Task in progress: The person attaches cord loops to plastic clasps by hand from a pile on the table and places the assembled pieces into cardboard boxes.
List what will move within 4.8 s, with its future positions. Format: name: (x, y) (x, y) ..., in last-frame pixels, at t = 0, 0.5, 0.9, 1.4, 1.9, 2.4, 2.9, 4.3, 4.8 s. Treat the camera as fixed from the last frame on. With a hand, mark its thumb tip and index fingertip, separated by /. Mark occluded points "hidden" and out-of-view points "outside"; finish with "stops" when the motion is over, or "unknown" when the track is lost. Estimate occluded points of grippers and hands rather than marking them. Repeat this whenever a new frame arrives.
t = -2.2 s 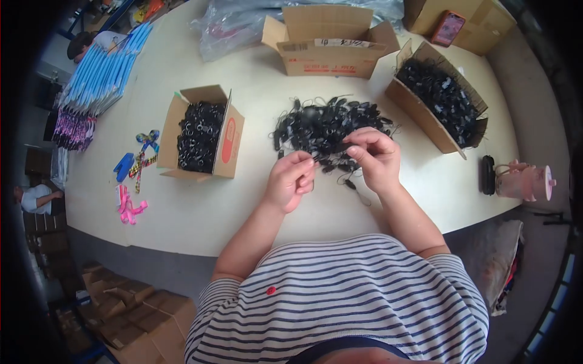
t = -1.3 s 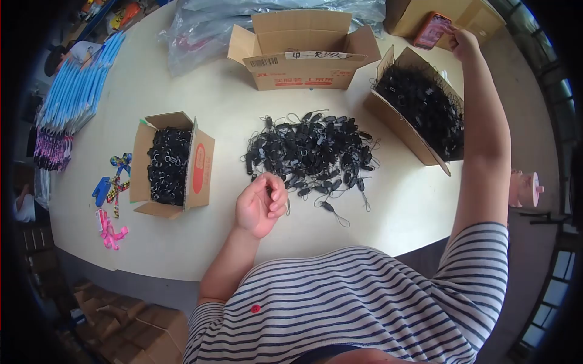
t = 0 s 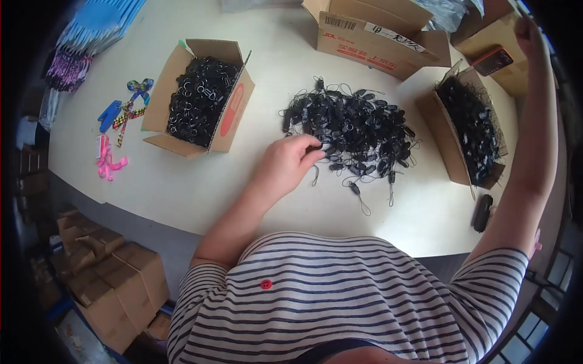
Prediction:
black plastic clasp with cord loop: (319, 147) (328, 145) (346, 142) (334, 151) (334, 155) (337, 161) hidden hidden hidden
black plastic clasp with cord loop: hidden hidden hidden hidden hidden hidden hidden (288, 121) (311, 134)
left hand: (317, 154)/(315, 147) (321, 149)/(322, 145) (325, 152)/(324, 136) (331, 157)/(328, 154) (325, 154)/(329, 165) (330, 162)/(339, 168) (302, 155)/(314, 162) (290, 128)/(280, 120) (311, 141)/(305, 132)

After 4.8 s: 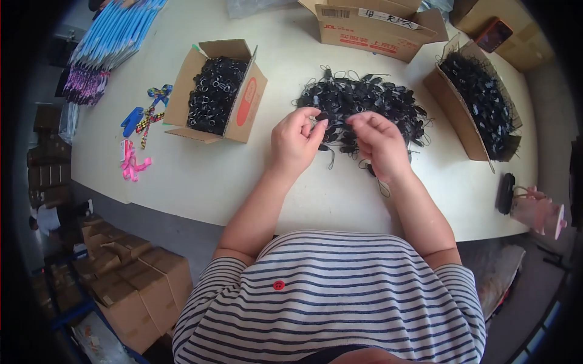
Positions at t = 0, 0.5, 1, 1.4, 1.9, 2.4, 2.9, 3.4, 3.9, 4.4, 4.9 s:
black plastic clasp with cord loop: (322, 116) (343, 129) (344, 130) (346, 134) (371, 117) hidden hidden hidden hidden hidden hidden
black plastic clasp with cord loop: hidden hidden hidden hidden hidden (313, 139) (319, 139) (334, 131) (343, 131) stops
left hand: (322, 123)/(315, 115) (340, 138)/(338, 129) (334, 132)/(338, 135) (335, 134)/(340, 136) (314, 124)/(322, 124) (305, 113)/(311, 112) (310, 143)/(307, 136) (328, 138)/(327, 133) (332, 134)/(341, 135) (334, 136)/(342, 135) (338, 137)/(344, 137)
right hand: (357, 121)/(350, 122) (351, 125)/(349, 128) (346, 133)/(343, 122) (345, 137)/(343, 128) (372, 119)/(366, 112) (387, 109)/(376, 115) (368, 115)/(360, 115) (346, 138)/(339, 123) (347, 131)/(342, 127) (348, 130)/(343, 126) (345, 137)/(343, 134)

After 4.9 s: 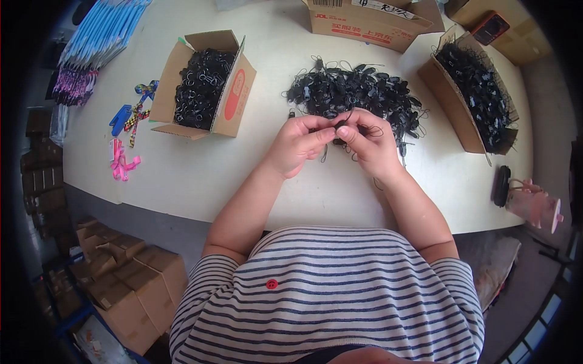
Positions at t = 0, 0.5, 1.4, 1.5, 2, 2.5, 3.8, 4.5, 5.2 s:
black plastic clasp with cord loop: (340, 125) (366, 107) hidden hidden hidden hidden hidden hidden hidden
small black plastic clasp: (291, 115) (292, 114) (292, 114) (292, 114) (327, 117) (333, 127) (339, 123) (355, 118) hidden
bunch of black cord loops: hidden hidden (365, 138) (364, 138) hidden hidden hidden hidden (396, 94)
left hand: (330, 130)/(337, 129) (305, 117)/(314, 119) (292, 118)/(282, 116) (292, 121)/(283, 117) (319, 122)/(323, 113) (327, 125)/(335, 121) (327, 125)/(334, 131) (326, 127)/(333, 135) (304, 111)/(316, 133)
right hand: (338, 129)/(336, 126) (371, 108)/(362, 112) (359, 109)/(347, 112) (358, 109)/(348, 112) (335, 123)/(327, 120) (338, 129)/(339, 137) (336, 126)/(333, 119) (352, 121)/(348, 115) (414, 64)/(392, 69)

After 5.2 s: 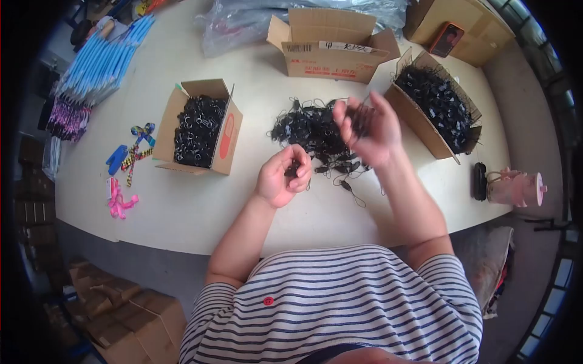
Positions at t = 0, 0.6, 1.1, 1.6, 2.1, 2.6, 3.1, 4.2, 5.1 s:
left hand: (287, 145)/(299, 162) (291, 146)/(300, 152) (191, 98)/(199, 94) (177, 98)/(184, 95) (202, 108)/(206, 96) unknown
right hand: (374, 92)/(355, 100) (352, 14)/(354, 9) (347, 156)/(341, 150) (361, 150)/(361, 148) (362, 152)/(361, 150) (354, 154)/(353, 153) (352, 154)/(349, 155) (350, 154)/(349, 154) (347, 154)/(346, 152)

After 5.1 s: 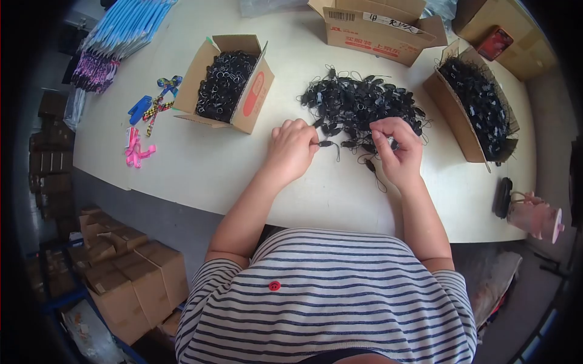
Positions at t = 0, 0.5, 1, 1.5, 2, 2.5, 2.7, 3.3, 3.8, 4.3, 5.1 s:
black plastic clasp with cord loop: hidden (339, 131) (358, 115) (357, 126) (357, 129) stops
left hand: (314, 148)/(313, 140) (332, 130)/(331, 127) (352, 122)/(356, 116) (351, 127)/(357, 129) (350, 131)/(358, 131) (346, 127)/(355, 130) (347, 126)/(352, 131) (349, 130)/(354, 134) stops
right hand: (378, 131)/(378, 129) (358, 145)/(356, 132) (360, 124)/(359, 118) (355, 133)/(355, 122) (354, 138)/(356, 125) (356, 136)/(357, 126) (356, 136)/(358, 124) (356, 138)/(358, 128) (358, 139)/(362, 132) (359, 136)/(362, 127) (361, 137)/(366, 129)

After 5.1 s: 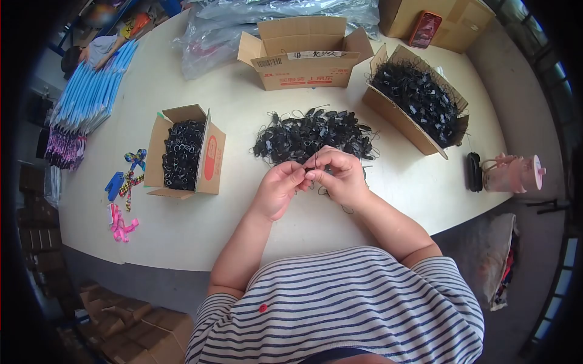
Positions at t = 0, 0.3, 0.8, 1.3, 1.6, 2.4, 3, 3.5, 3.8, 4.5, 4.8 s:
black plastic clasp with cord loop: (308, 169) (323, 155) hidden hidden hidden hidden hidden hidden hidden hidden hidden
black plastic clasp with cord loop: hidden hidden (285, 177) (287, 175) (298, 171) (304, 169) (304, 171) (305, 172) (304, 173) (306, 167) hidden
left hand: (299, 169)/(305, 173) (283, 161)/(289, 163) (288, 185)/(289, 175) (287, 166)/(287, 165) (292, 163)/(292, 161) (296, 172)/(303, 171) (298, 175)/(303, 174) (299, 175)/(301, 178) (299, 176)/(301, 180) (293, 177)/(293, 174) (271, 170)/(280, 171)
right hand: (309, 174)/(311, 166) (322, 156)/(323, 147) (330, 144)/(326, 143) (308, 167)/(302, 165) (300, 172)/(298, 173) (303, 173)/(302, 162) (303, 181)/(302, 170) (304, 178)/(307, 170) (305, 178)/(312, 172) (309, 171)/(312, 166) (335, 149)/(326, 151)

